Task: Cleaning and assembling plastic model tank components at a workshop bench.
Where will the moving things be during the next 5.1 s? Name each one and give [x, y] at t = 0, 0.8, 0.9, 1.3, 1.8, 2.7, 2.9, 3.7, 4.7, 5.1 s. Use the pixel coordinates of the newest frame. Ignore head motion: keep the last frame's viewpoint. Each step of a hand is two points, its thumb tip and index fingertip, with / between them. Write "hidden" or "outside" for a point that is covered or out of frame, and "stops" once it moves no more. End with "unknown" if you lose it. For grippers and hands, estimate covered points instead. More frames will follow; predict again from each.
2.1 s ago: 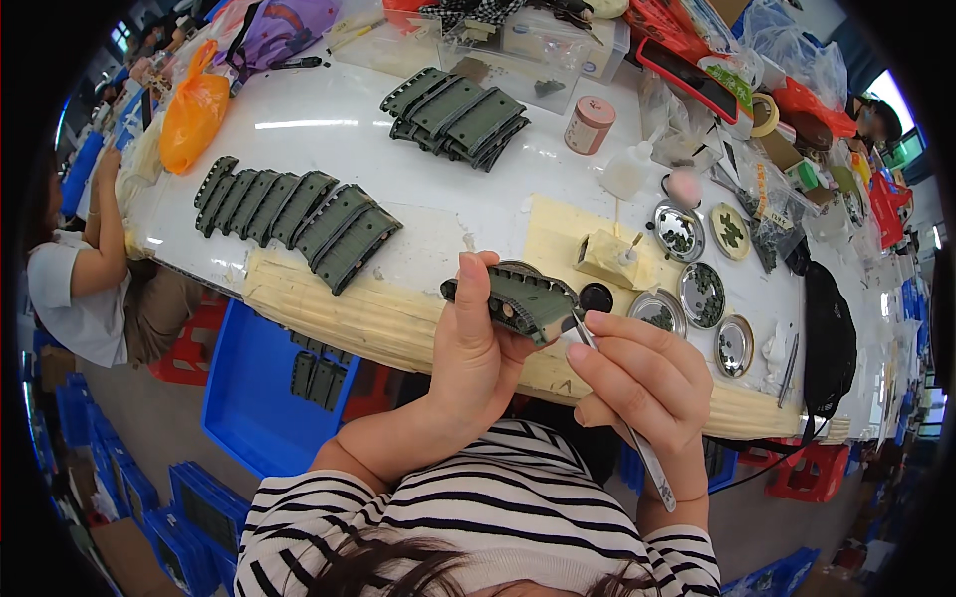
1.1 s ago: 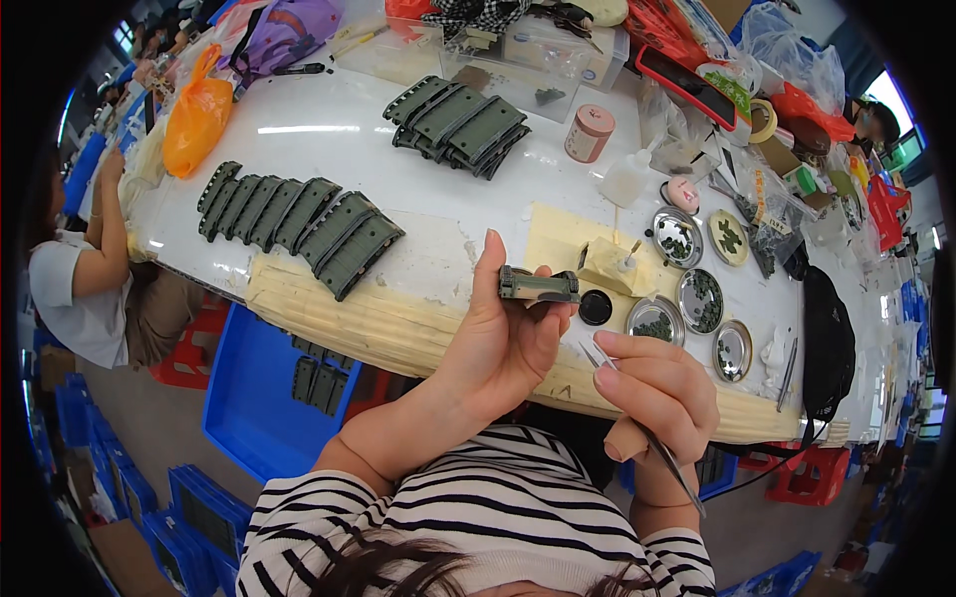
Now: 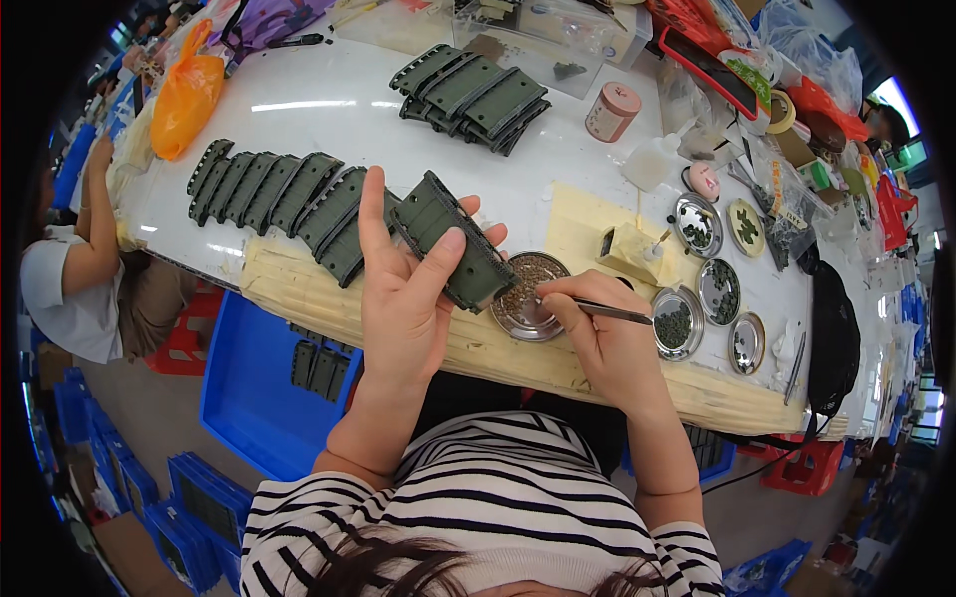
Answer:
green camouflage model tank hull: [451, 242] [561, 303] [566, 312] [573, 333] [573, 334] [530, 279] [524, 289] [545, 295] stops
metal tweezers: [595, 307] [683, 338] [688, 337] [685, 349] [684, 351] [680, 326] [679, 326] [677, 388] stops
left hand: [451, 232]/[434, 180] [569, 296]/[574, 314] [567, 291]/[574, 317] [564, 285]/[576, 325] [564, 284]/[578, 324] [511, 274]/[524, 225] [506, 269]/[513, 230] [534, 273]/[540, 244] stops
right hand: [550, 304]/[551, 294] [639, 311]/[611, 308] [643, 317]/[615, 310] [635, 337]/[613, 318] [633, 337]/[612, 319] [650, 302]/[638, 299] [650, 301]/[639, 297] [642, 380]/[610, 355] [648, 376]/[610, 354] [651, 383]/[614, 353]

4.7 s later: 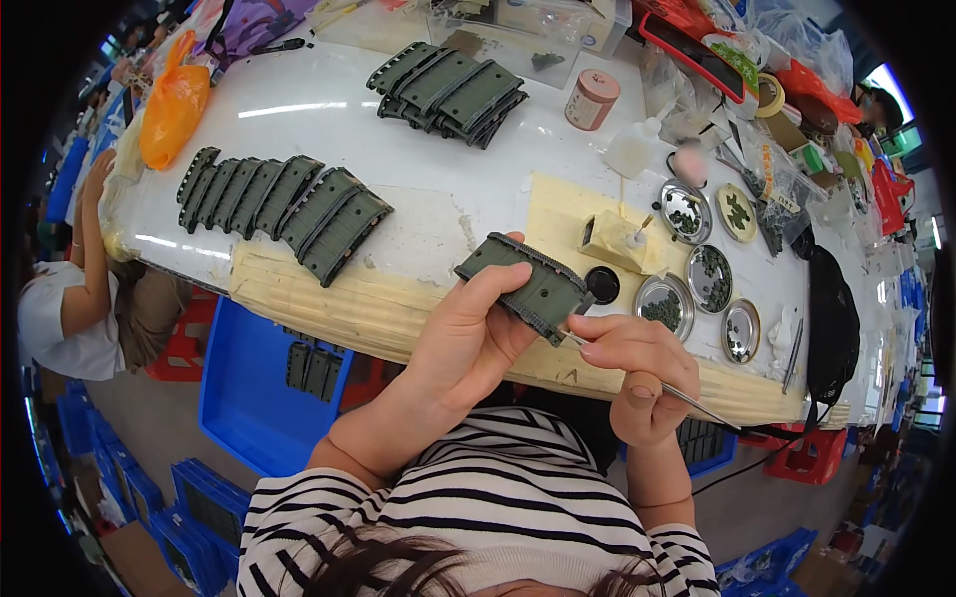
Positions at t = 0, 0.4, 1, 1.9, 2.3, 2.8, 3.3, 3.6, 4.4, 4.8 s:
green camouflage model tank hull: [526, 288] [528, 287] [534, 289] [553, 252] [564, 247] [565, 247] [593, 382] [580, 424] [562, 354] [561, 346]
metal tweezers: [656, 382] [658, 378] [645, 411] [707, 447] [689, 445] [695, 435] [684, 389] [691, 393] [715, 290] [736, 321]
left hand: [514, 265]/[521, 238] [518, 264]/[523, 239] [523, 268]/[529, 238] [470, 213]/[552, 216] [501, 218]/[576, 235] [495, 221]/[571, 232] [518, 363]/[586, 318] [561, 460]/[604, 426] [575, 377]/[583, 324] [571, 359]/[580, 316]
right hand: [629, 367]/[589, 346] [632, 375]/[593, 344] [591, 392]/[586, 362] [710, 484]/[674, 408] [691, 495]/[648, 394] [685, 460]/[650, 377] [586, 429]/[668, 387] [663, 470]/[670, 390] [708, 287]/[716, 281] [713, 308]/[715, 296]

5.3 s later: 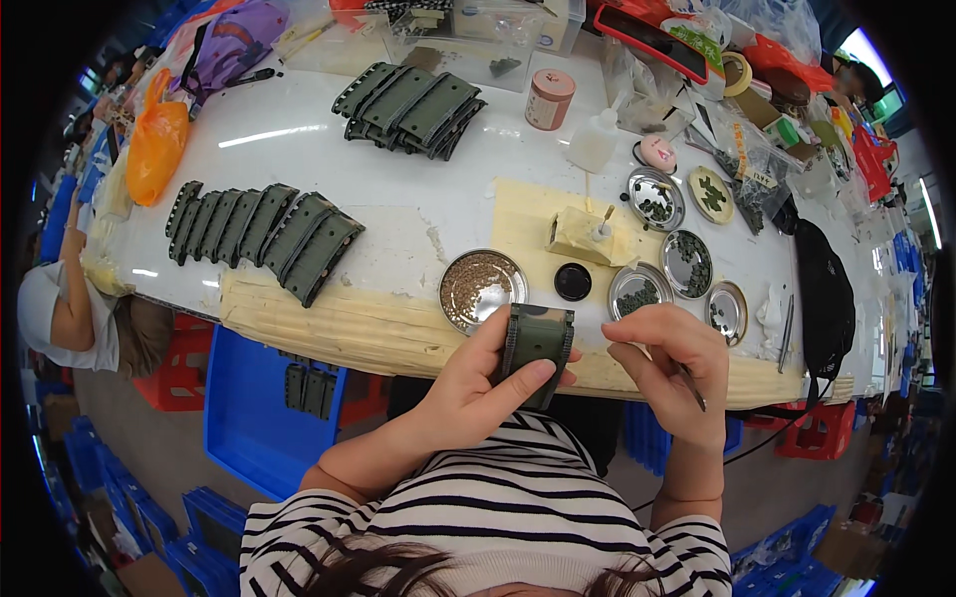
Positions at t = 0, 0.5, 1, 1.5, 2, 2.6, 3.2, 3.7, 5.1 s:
green camouflage model tank hull: [535, 352] [537, 358] [541, 361] [549, 368] [553, 375] [550, 377] [548, 368] [543, 365] [533, 333]
metal tweezers: [683, 370] [680, 395] [641, 401] [635, 401] [650, 403] [631, 423] [669, 399] [744, 320] [610, 411]
left hand: [543, 365]/[552, 319] [546, 376]/[558, 333] [547, 381]/[558, 335] [554, 386]/[565, 337] [562, 394]/[578, 353] [564, 386]/[577, 351] [559, 379]/[569, 317] [554, 374]/[566, 315] [537, 346]/[543, 358]
right hand: [624, 345]/[614, 329] [602, 353]/[604, 336] [598, 341]/[601, 323] [595, 343]/[596, 320] [601, 348]/[609, 330] [608, 365]/[599, 334] [642, 334]/[647, 321] [732, 314]/[737, 310] [558, 368]/[564, 345]

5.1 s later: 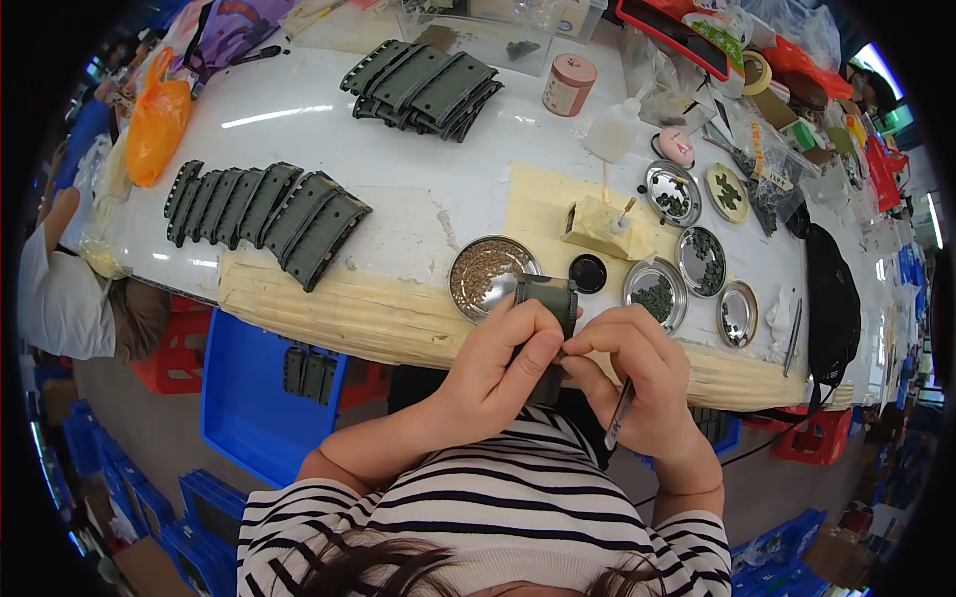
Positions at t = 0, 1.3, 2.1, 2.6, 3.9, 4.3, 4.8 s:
green camouflage model tank hull: [544, 325] [571, 345] [576, 340] [577, 340] [550, 338] [541, 353] [545, 359]
metal tweezers: [621, 409] [606, 414] [613, 422] [635, 413] [712, 382] [706, 362] [649, 423]
left hand: [548, 340]/[553, 352] [561, 378]/[564, 272] [570, 372]/[564, 267] [572, 371]/[569, 269] [557, 358]/[570, 275] [490, 306]/[579, 303] [506, 317]/[583, 316]
right hand: [569, 364]/[577, 340] [600, 342]/[603, 321] [597, 358]/[597, 310] [591, 347]/[600, 325] [667, 323]/[676, 314] [656, 304]/[664, 297] [589, 359]/[595, 327]

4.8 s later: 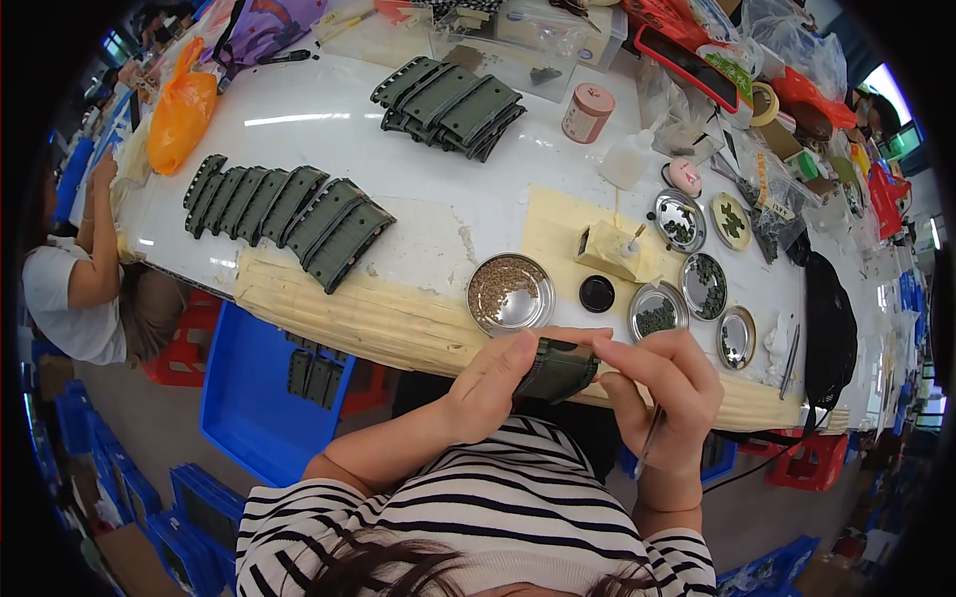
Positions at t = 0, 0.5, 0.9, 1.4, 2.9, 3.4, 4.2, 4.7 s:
green camouflage model tank hull: [557, 370] [561, 368] [548, 355] [537, 356] [543, 372] [557, 342] [546, 348] [540, 351]
metal tweezers: [653, 433] [600, 454] [700, 302] [711, 282] [717, 323] [720, 316] [684, 363] [704, 356]
thin glue applicator needle: [636, 236] [636, 236] [636, 236] [647, 240] [640, 299] [667, 252] [607, 336] [614, 332]
left hand: [526, 328]/[593, 333] [536, 347]/[598, 330] [487, 288]/[590, 331] [524, 301]/[568, 332] [525, 310]/[591, 337] [558, 359]/[573, 328] unknown
right hand: [599, 372]/[607, 341] [567, 392]/[561, 357] [662, 266]/[667, 245] [667, 245]/[667, 233] [675, 276]/[660, 278] [674, 253]/[680, 253] [616, 319]/[616, 319] [646, 301]/[642, 302]

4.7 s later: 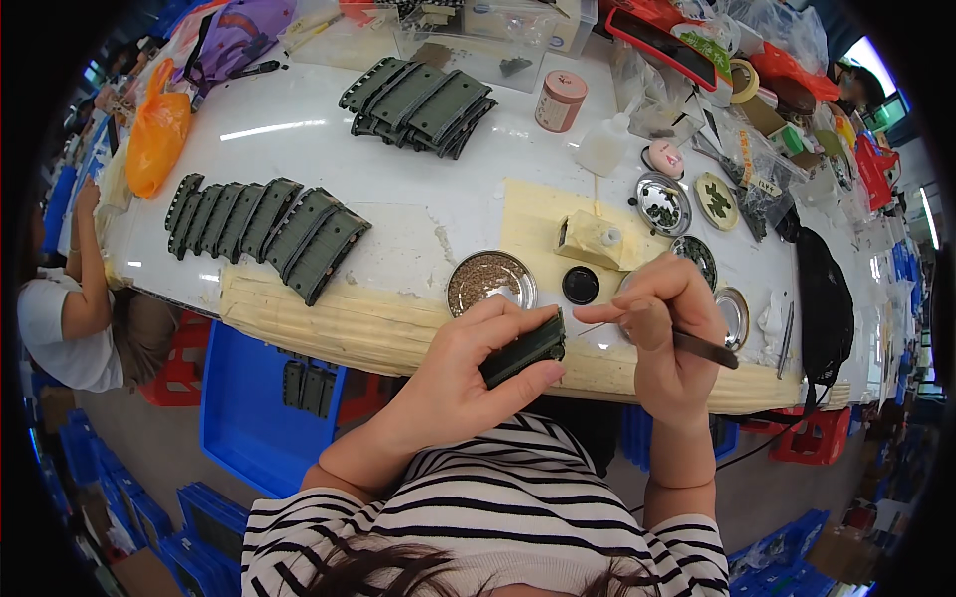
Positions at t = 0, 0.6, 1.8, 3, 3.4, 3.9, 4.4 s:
green camouflage model tank hull: [524, 349] [537, 338] [533, 360] [506, 345] [364, 278] stops
metal tweezers: [693, 345] [670, 261] [623, 444] [677, 447] [694, 432] [683, 429] [685, 438]
thin glue applicator needle: [596, 327] [632, 230] [623, 242] stops
left hand: [554, 371]/[553, 315] [497, 333]/[559, 302] [498, 326]/[571, 333] [478, 337]/[522, 306] [398, 299]/[362, 251] [371, 288]/[328, 242] [421, 173]/[393, 133]
right hand: [629, 292]/[625, 292] [644, 225]/[650, 218] [567, 373]/[578, 344] [618, 424]/[627, 357] [655, 377]/[643, 351] [628, 377]/[628, 356] [645, 403]/[630, 363]

